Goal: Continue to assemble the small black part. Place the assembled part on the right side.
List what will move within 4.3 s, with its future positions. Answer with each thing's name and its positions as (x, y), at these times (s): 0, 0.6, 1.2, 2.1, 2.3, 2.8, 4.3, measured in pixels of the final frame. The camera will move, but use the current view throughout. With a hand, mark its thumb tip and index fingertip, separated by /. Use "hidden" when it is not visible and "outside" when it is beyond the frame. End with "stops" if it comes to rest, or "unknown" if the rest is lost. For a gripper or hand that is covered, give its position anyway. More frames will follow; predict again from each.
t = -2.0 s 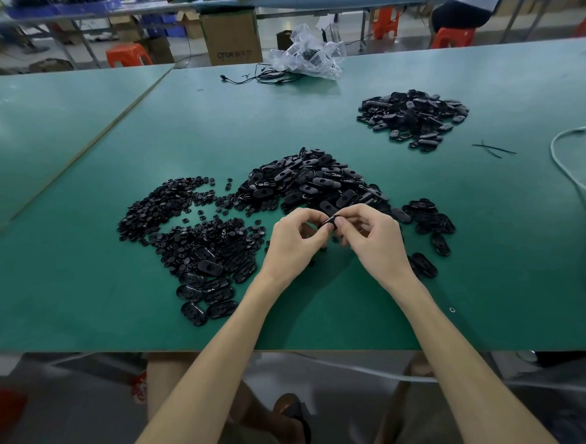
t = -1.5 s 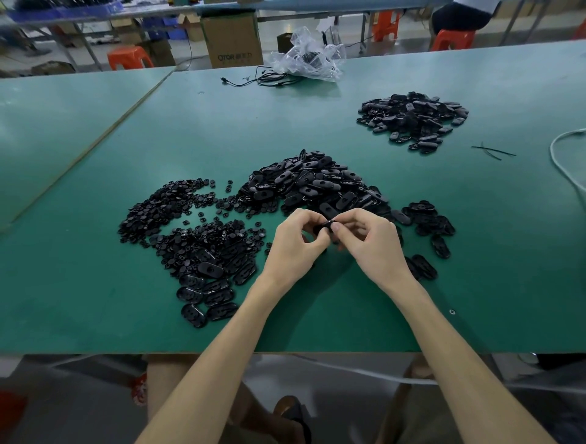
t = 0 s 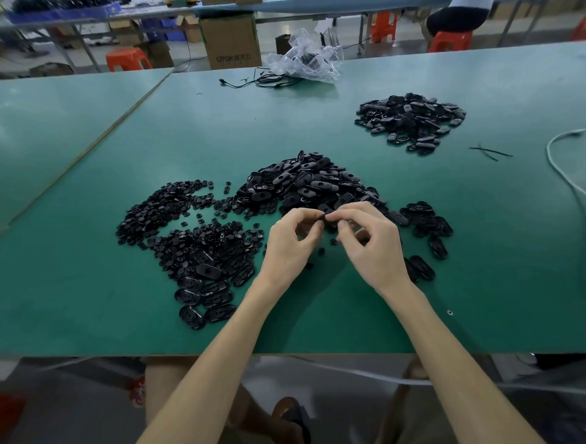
black oval plastic shell: (325, 219) (439, 201) (441, 207) stops
tiny black button: hidden (335, 242) (335, 243) (323, 221) (323, 221) (329, 221) (331, 227)
left hand: (320, 223)/(323, 217) (332, 239)/(331, 233) (332, 237)/(328, 239) (313, 225)/(322, 219) (314, 224)/(321, 220) (323, 227)/(327, 220) (330, 228)/(330, 227)
right hand: (343, 223)/(328, 218) (402, 219)/(429, 199) (360, 224)/(364, 222) (346, 221)/(341, 211) (344, 220)/(341, 213) (347, 220)/(343, 212) (341, 224)/(336, 218)

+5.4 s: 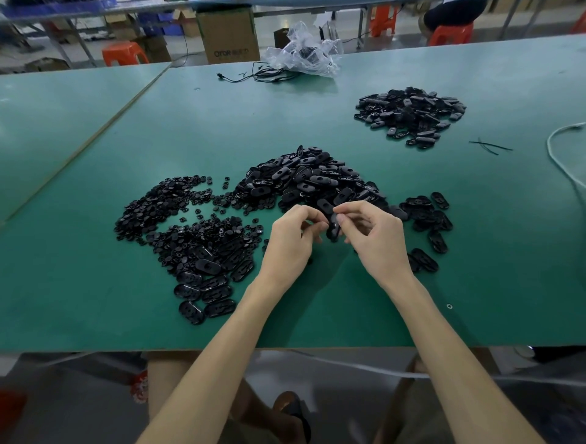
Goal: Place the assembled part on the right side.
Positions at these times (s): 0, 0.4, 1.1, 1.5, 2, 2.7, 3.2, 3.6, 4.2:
left hand: (319, 227)/(325, 227) (328, 226)/(328, 225) (324, 225)/(326, 225) (323, 224)/(326, 226) (313, 225)/(324, 226) (318, 224)/(321, 224) (311, 230)/(321, 227) (323, 221)/(322, 220) (331, 224)/(326, 223)

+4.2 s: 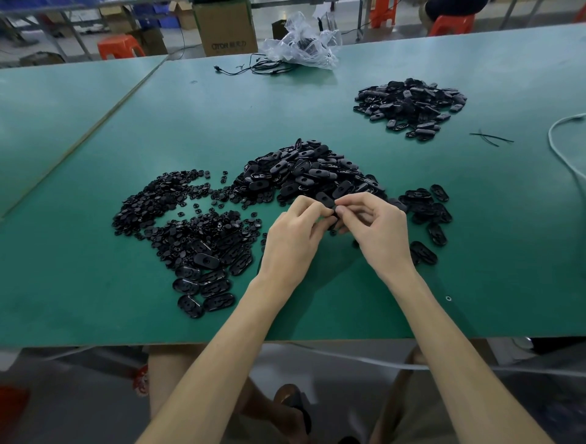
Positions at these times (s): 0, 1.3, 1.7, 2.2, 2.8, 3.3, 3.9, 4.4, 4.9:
left hand: (330, 217)/(324, 216) (326, 217)/(324, 218) (318, 219)/(325, 217) (318, 218)/(327, 218) (328, 223)/(333, 215) (318, 213)/(325, 206) (323, 218)/(325, 207) stops

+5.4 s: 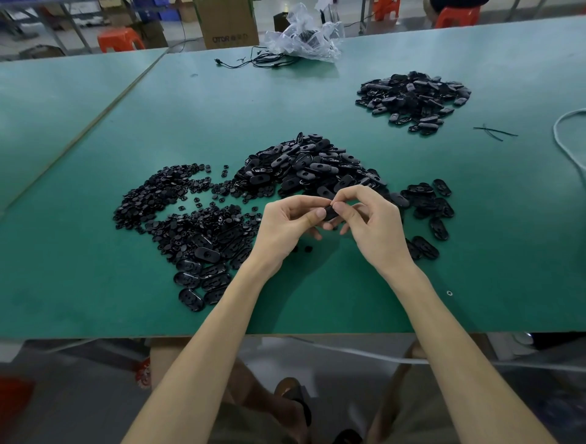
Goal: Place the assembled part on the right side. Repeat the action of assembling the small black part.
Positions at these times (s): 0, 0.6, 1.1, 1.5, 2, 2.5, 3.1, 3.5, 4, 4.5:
black oval plastic shell: (330, 212) (328, 210) (329, 212) (323, 215) (327, 211) (322, 207) (431, 189) (431, 191) stops
left hand: (322, 213)/(326, 205) (324, 214)/(325, 207) (328, 218)/(326, 211) (320, 222)/(324, 213) (325, 217)/(326, 209) (319, 212)/(320, 203) (316, 211)/(324, 201) (313, 212)/(323, 202) (311, 211)/(323, 202) (339, 226)/(334, 223)
right hand: (336, 204)/(334, 206) (335, 210)/(333, 202) (336, 210)/(330, 205) (331, 216)/(328, 208) (336, 211)/(331, 205) (337, 211)/(325, 206) (406, 199)/(437, 179) (384, 201)/(393, 181) (349, 210)/(355, 206) (356, 197)/(355, 198)

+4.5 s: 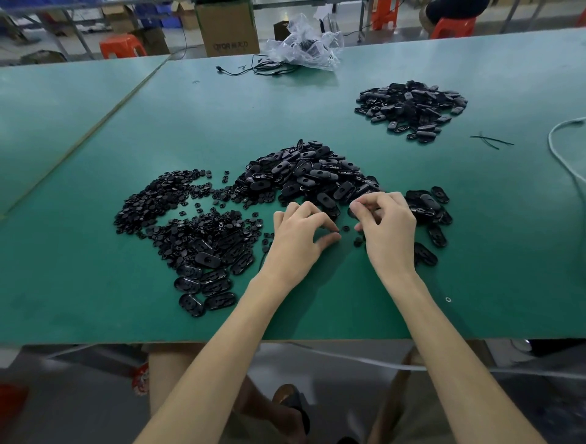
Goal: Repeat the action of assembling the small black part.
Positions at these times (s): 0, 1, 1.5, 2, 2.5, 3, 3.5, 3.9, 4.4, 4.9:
black oval plastic shell: (357, 211) (336, 209) (335, 209) (331, 214) (330, 213) (328, 214) (327, 214) (323, 212) (318, 210) (328, 214)
tiny black button: (339, 233) (319, 212) (325, 208) hidden hidden hidden hidden hidden hidden hidden
left hand: (339, 233)/(334, 229) (310, 203)/(317, 212) (319, 210)/(320, 217) (313, 214)/(322, 209) (322, 218)/(321, 215) (321, 217)/(320, 216) (322, 218)/(319, 216) (322, 216)/(318, 200) (320, 215)/(312, 199) (325, 224)/(329, 205)
right hand: (355, 204)/(354, 206) (350, 210)/(341, 202) (348, 213)/(342, 205) (345, 213)/(336, 206) (338, 217)/(336, 205) (334, 222)/(330, 211) (332, 222)/(331, 212) (333, 221)/(331, 211) (329, 220)/(329, 214) (334, 212)/(334, 210)

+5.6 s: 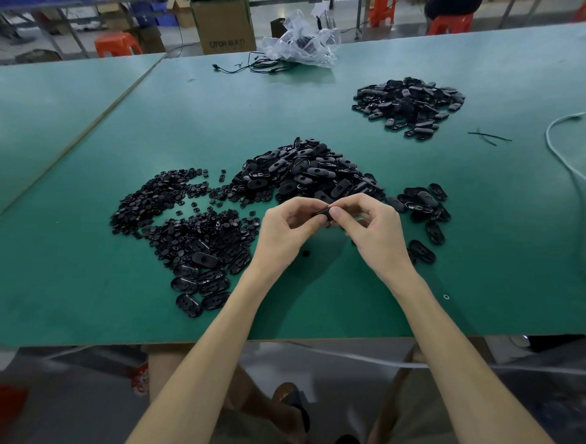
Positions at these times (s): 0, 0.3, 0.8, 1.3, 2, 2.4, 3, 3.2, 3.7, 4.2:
black oval plastic shell: (323, 212) (319, 216) (321, 214) (321, 215) (421, 196) (413, 204) stops
black oval plastic shell: (323, 197) (323, 197) (323, 197) (323, 197) (323, 197) (321, 198) (341, 215) (347, 212) (342, 209) (331, 213)
tiny black button: hidden hidden hidden hidden (326, 224) (326, 224) (326, 224) (326, 224) (328, 223) (318, 211)
left hand: (323, 220)/(323, 208) (319, 222)/(322, 211) (320, 221)/(321, 210) (318, 218)/(317, 210) (301, 215)/(313, 207) (289, 220)/(306, 206) (293, 220)/(308, 208) (310, 220)/(314, 209) (327, 222)/(323, 223) (317, 216)/(316, 211)
right hand: (333, 210)/(331, 210) (329, 214)/(328, 213) (330, 215)/(328, 211) (333, 219)/(322, 215) (403, 204)/(429, 182) (319, 227)/(324, 192) (343, 224)/(335, 205) (349, 220)/(339, 201) (351, 218)/(345, 196) (336, 223)/(330, 207)

